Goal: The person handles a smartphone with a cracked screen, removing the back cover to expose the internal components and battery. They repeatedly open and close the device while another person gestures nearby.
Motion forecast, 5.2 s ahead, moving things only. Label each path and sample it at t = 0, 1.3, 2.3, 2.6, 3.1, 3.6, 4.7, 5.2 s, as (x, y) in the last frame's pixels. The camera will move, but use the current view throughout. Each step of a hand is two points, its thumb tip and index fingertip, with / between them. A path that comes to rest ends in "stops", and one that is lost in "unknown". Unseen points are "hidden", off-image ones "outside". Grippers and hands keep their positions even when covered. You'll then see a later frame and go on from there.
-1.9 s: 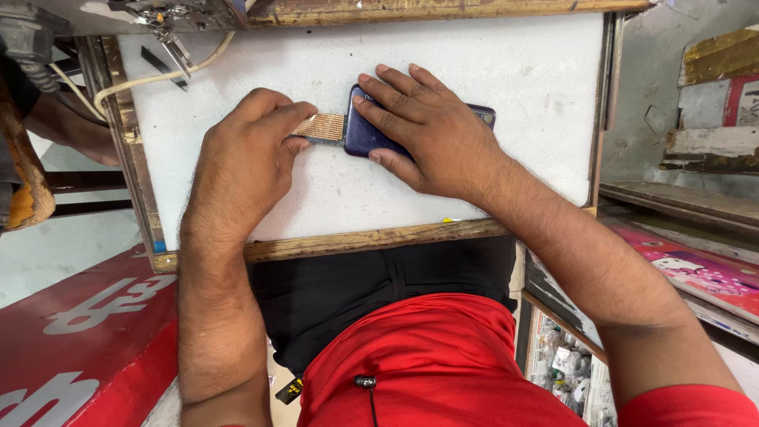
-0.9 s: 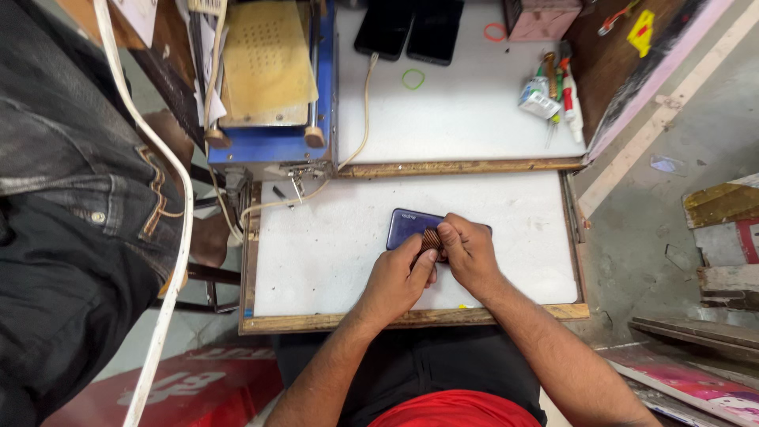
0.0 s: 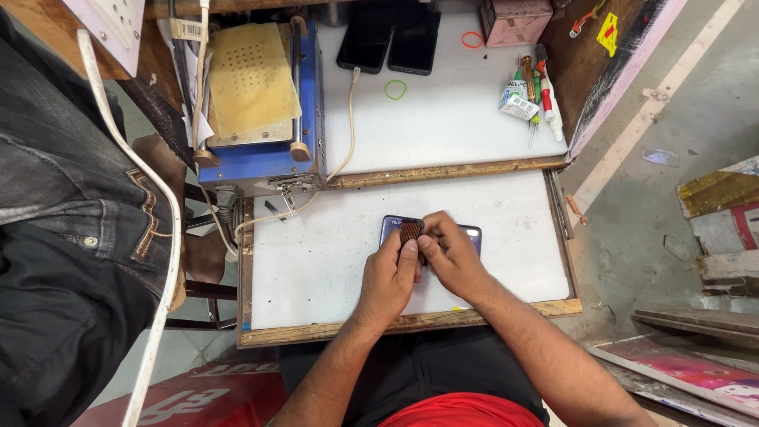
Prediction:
small brown cleaning brush: (410, 235) (421, 244) (422, 263) (412, 255) (421, 282) (412, 278) (361, 254) (368, 256)
left hand: (414, 244)/(418, 249) (420, 255)/(412, 256) (421, 270)/(413, 273) (416, 262)/(412, 271) (427, 283)/(423, 287) (413, 281)/(415, 280) (362, 254)/(363, 258) (368, 256)/(367, 245)
right hand: (425, 237)/(428, 236) (426, 238)/(429, 242) (437, 243)/(440, 262) (435, 246)/(429, 250) (429, 280)/(433, 286) (430, 281)/(432, 288) (419, 292)/(423, 283) (431, 283)/(431, 269)

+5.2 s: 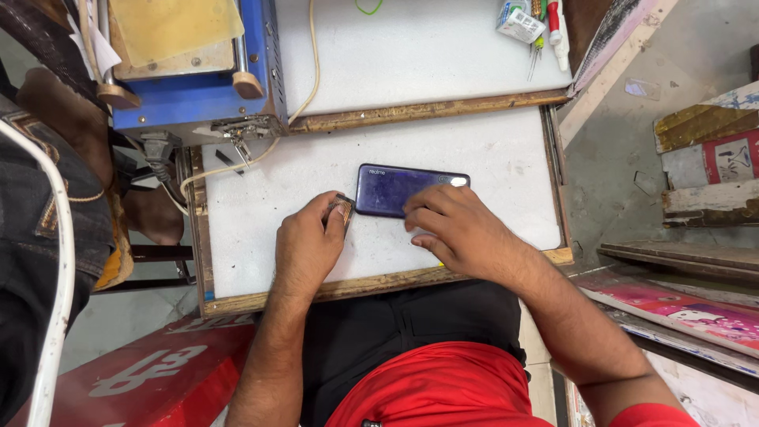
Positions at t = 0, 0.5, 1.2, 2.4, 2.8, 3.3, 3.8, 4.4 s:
small brown cleaning brush: (339, 212) (341, 219) (354, 204) (348, 207) (349, 217) (348, 213) stops
white smartphone with cracked screen: hidden hidden hidden (705, 226) (705, 226) (705, 226) (456, 178) (292, 210)
gold phone back cover: hidden hidden hidden hidden hidden hidden (459, 198) (294, 207)
left hand: (340, 212)/(337, 199) (341, 211)/(341, 199) (352, 201)/(351, 198) (353, 192)/(349, 197) (358, 203)/(353, 207) (357, 202)/(333, 168) (396, 195)/(403, 165) (275, 259)/(281, 214)
right hand: (414, 245)/(414, 229) (381, 228)/(358, 176) (377, 227)/(362, 175) (377, 229)/(362, 175) (383, 231)/(368, 176) (397, 214)/(400, 164) (464, 209)/(469, 175) (315, 284)/(300, 201)

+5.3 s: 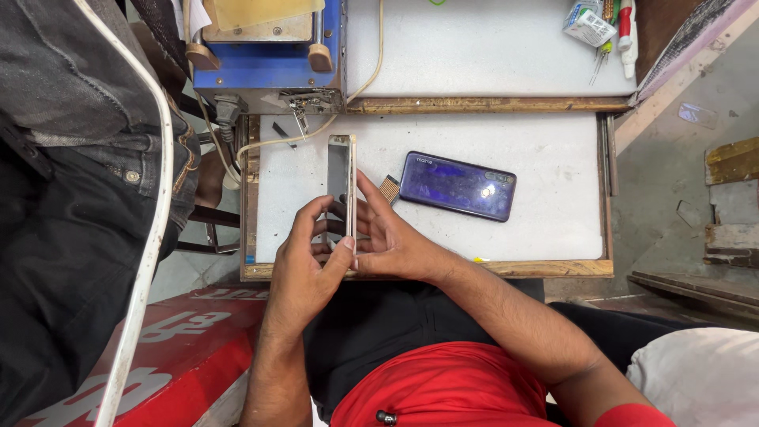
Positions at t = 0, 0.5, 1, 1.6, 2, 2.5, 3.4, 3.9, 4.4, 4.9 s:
blue Realme smartphone: (457, 186) (457, 186) (457, 186) (457, 186) (457, 186) (457, 186) (530, 39) (546, 56) stops
white smartphone with cracked screen: (342, 199) (345, 200) (348, 200) (349, 203) (351, 199) (328, 196) (325, 191) (431, 185) (460, 177) (458, 179)
left hand: (349, 240)/(326, 196) (355, 244)/(333, 199) (358, 247)/(328, 194) (359, 247)/(331, 195) (365, 241)/(332, 185) (332, 237)/(307, 186) (333, 231)/(306, 188) (425, 227)/(411, 169) (450, 225)/(449, 164) (449, 224)/(451, 170)
right hand: (352, 262)/(352, 168) (358, 266)/(356, 171) (358, 265)/(356, 173) (361, 268)/(356, 176) (358, 263)/(351, 179) (444, 224)/(439, 178) (516, 65)/(550, 34) (470, 180)/(468, 137) (507, 169)/(490, 146) (511, 170)/(494, 151)

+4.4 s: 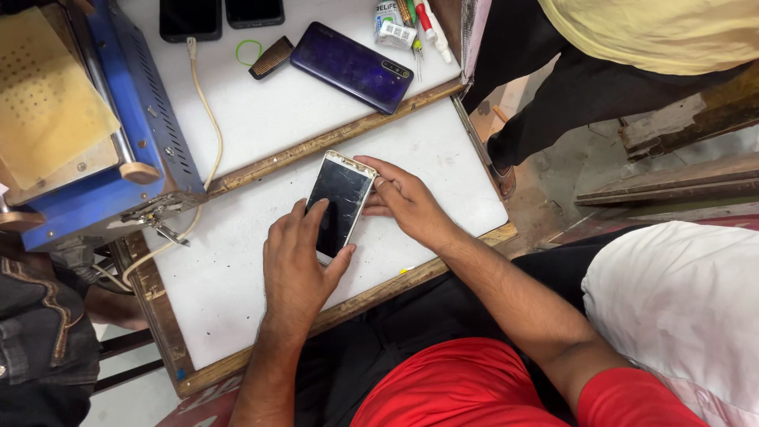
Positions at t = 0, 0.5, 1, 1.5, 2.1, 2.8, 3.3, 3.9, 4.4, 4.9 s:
white smartphone with cracked screen: (338, 206) (341, 207) (342, 206) (344, 208) (340, 212) (337, 217) (325, 218) (282, 199) (269, 194) (298, 194)
gold phone back cover: hidden hidden hidden hidden hidden hidden (338, 225) (325, 216) (297, 236) (297, 236)
left hand: (354, 251)/(321, 201) (355, 249)/(325, 205) (354, 250)/(324, 207) (352, 250)/(324, 208) (348, 253)/(321, 215) (331, 263)/(314, 221) (315, 249)/(310, 213) (243, 225)/(273, 198) (225, 228)/(264, 189) (286, 229)/(296, 204)
right hand: (379, 178)/(358, 160) (383, 177)/(365, 164) (385, 176)/(364, 166) (385, 176)/(364, 169) (381, 178)/(362, 175) (381, 193)/(362, 187) (380, 184)/(360, 179) (381, 180)/(366, 181) (314, 190)/(297, 162) (322, 198)/(310, 175)

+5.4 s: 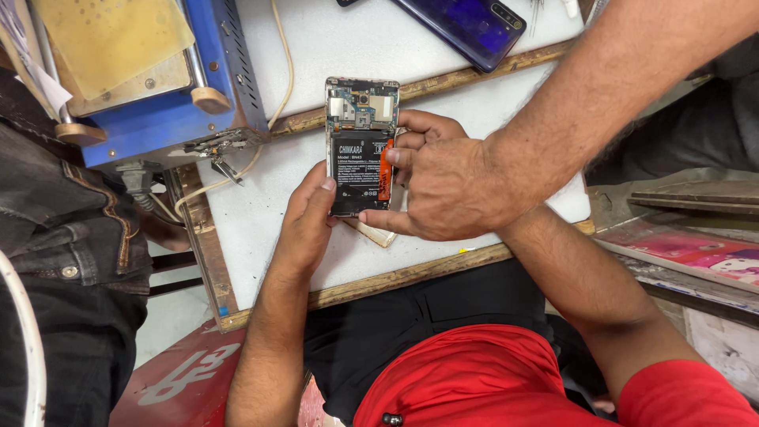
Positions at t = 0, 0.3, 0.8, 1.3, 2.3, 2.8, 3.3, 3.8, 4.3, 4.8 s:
white smartphone with cracked screen: (362, 148) (365, 151) (376, 140) (372, 145) (391, 132) (383, 127) (385, 131) (383, 148) (387, 131) (384, 144)
left hand: (331, 180)/(354, 161) (334, 186)/(358, 166) (349, 208)/(344, 143) (354, 209)/(338, 144) (364, 195)/(357, 153) (357, 195)/(352, 153) (357, 196)/(350, 156) (353, 192)/(351, 164) (363, 194)/(359, 165) (369, 201)/(363, 172)
right hand: (404, 141)/(377, 155) (400, 141)/(376, 146) (406, 131)/(386, 114) (401, 136)/(382, 132) (418, 120)/(406, 110) (420, 129)/(403, 105) (424, 135)/(405, 111) (423, 151)/(421, 146) (427, 139)/(442, 121) (445, 140)/(443, 124)

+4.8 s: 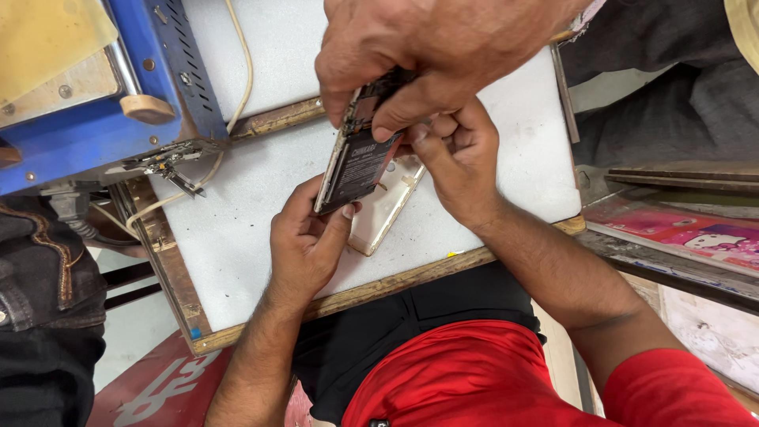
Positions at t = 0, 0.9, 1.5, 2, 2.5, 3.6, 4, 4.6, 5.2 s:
white smartphone with cracked screen: (362, 145) (471, 135) (460, 142) (366, 173) (355, 185) (359, 192) (359, 190) (365, 191) (369, 189)
left hand: (349, 210)/(341, 177) (366, 213)/(364, 199) (363, 215)/(362, 205) (372, 233)/(359, 189) (353, 224)/(360, 195) (360, 235)/(364, 208) (360, 231)/(364, 204) (365, 232)/(366, 203) (368, 232)/(361, 211)
right hand: (431, 137)/(428, 118) (537, 143)/(532, 119) (489, 93)/(421, 103) (401, 143)/(378, 112) (394, 155)/(370, 134) (403, 158)/(375, 144) (402, 163)/(375, 143) (395, 168)/(382, 154) (398, 171)/(391, 158)

